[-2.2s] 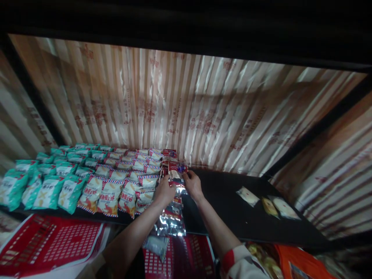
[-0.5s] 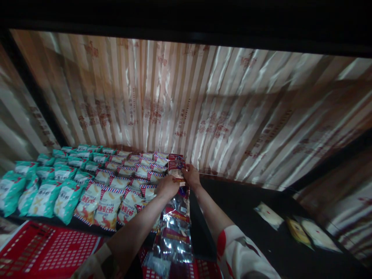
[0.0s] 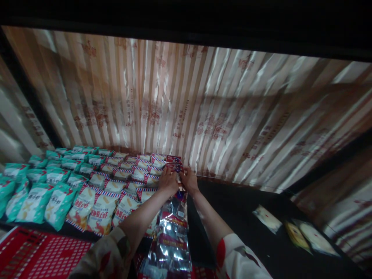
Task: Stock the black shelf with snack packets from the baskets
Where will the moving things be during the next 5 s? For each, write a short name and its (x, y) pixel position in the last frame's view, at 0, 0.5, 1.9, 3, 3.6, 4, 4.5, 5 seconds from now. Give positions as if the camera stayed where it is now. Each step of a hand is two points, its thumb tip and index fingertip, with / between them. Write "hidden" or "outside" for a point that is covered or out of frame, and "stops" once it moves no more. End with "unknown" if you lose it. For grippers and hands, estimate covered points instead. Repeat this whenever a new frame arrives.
left hand: (176, 179)/(176, 175) (176, 179)/(174, 175) (172, 182)/(172, 171) (165, 163)/(167, 160) (161, 162)/(163, 161) (162, 161)/(164, 161) (166, 163)/(169, 164) (163, 160)/(165, 161)
right hand: (182, 172)/(183, 170) (181, 174)/(180, 173) (172, 172)/(168, 172) (168, 174)/(169, 167) stops

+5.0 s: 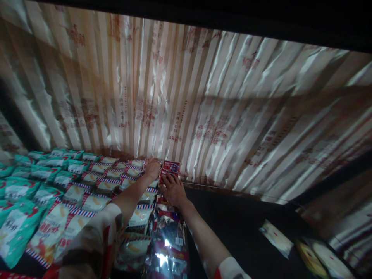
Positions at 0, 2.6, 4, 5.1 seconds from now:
left hand: (158, 167)/(159, 168) (187, 248)/(183, 220) (181, 230)/(171, 207) (177, 227)/(171, 209)

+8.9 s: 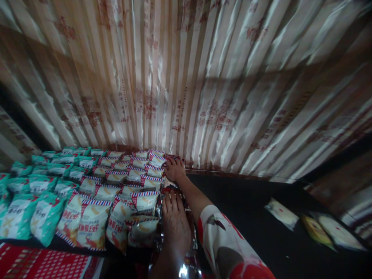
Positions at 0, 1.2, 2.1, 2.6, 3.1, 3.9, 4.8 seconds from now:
left hand: (182, 210)/(177, 194) (187, 212)/(178, 195) (187, 214)/(178, 196) (184, 221)/(177, 201) (183, 222)/(176, 202) (181, 217)/(174, 199) (180, 206)/(174, 191)
right hand: (163, 167)/(166, 162) (168, 164)/(167, 159) (188, 189)/(185, 181) (184, 189)/(181, 182) (183, 190)/(183, 182) (178, 190)/(179, 179) (178, 186)/(178, 180)

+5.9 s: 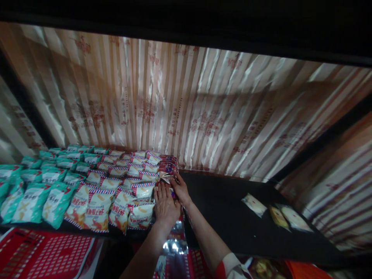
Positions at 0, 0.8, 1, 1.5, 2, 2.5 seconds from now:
left hand: (175, 200)/(167, 185) (176, 199)/(168, 185) (175, 199)/(169, 185) (176, 199)/(169, 184) (176, 204)/(170, 189) (178, 223)/(173, 205)
right hand: (172, 179)/(172, 172) (168, 176)/(170, 169) (169, 176)/(171, 169) (172, 176)/(173, 170) (180, 189)/(179, 182) (181, 199)/(180, 190)

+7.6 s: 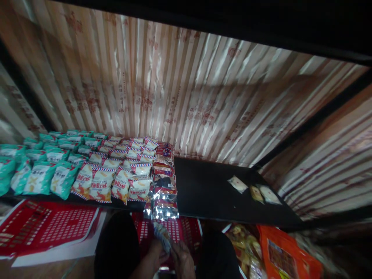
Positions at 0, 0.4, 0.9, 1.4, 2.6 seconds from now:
white shrimp snack bag with striped edges: (163, 237) (169, 246) (186, 265) (206, 269) (212, 242)
left hand: (165, 239)/(167, 241) (167, 248)/(169, 247) (178, 253)/(188, 260) unknown
right hand: (172, 250)/(166, 241) (183, 269)/(170, 255) outside/(184, 274) outside (234, 240)/(229, 236)

